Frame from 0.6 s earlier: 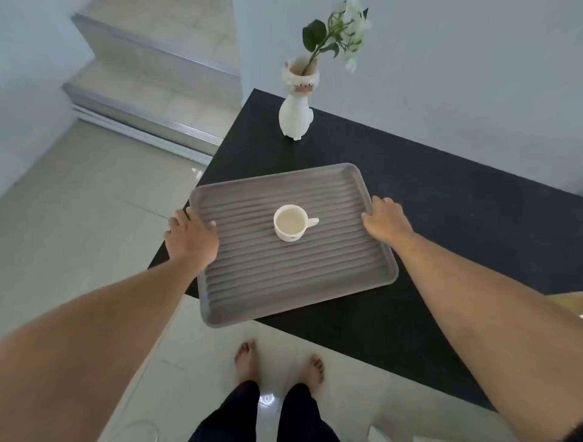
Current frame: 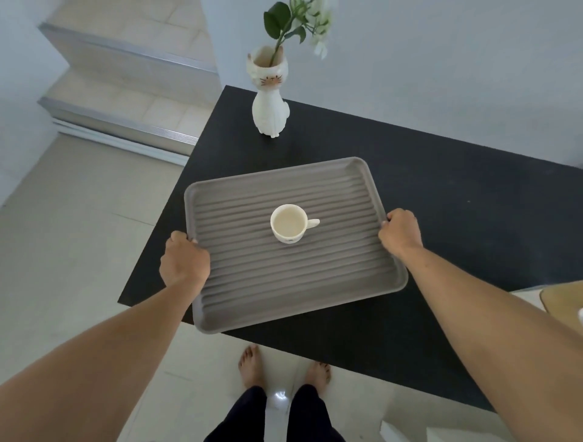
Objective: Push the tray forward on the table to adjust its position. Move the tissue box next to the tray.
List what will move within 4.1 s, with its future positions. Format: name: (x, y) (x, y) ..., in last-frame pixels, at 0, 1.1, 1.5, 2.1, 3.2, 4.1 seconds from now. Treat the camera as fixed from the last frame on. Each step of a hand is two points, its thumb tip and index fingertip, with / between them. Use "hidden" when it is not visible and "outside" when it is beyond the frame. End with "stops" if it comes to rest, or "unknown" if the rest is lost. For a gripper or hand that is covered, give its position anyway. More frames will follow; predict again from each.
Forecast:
gray ribbed tray: (294, 244) (364, 193) (366, 189) (363, 179) (360, 174) (360, 174)
small white cup: (289, 224) (370, 175) (371, 170) (370, 161) (375, 160) (375, 160)
white tissue box with wooden lid: (560, 305) (560, 305) (560, 305) (560, 305) (560, 305) outside
left hand: (192, 240)/(186, 242) (286, 157)/(281, 164) (284, 164)/(276, 176) (275, 160)/(273, 169) (409, 161)/(409, 156) (571, 297)/(553, 289)
right hand: (386, 225)/(385, 226) (457, 215)/(454, 217) (457, 211)/(457, 208) (455, 198)/(454, 193) (567, 253)/outside outside

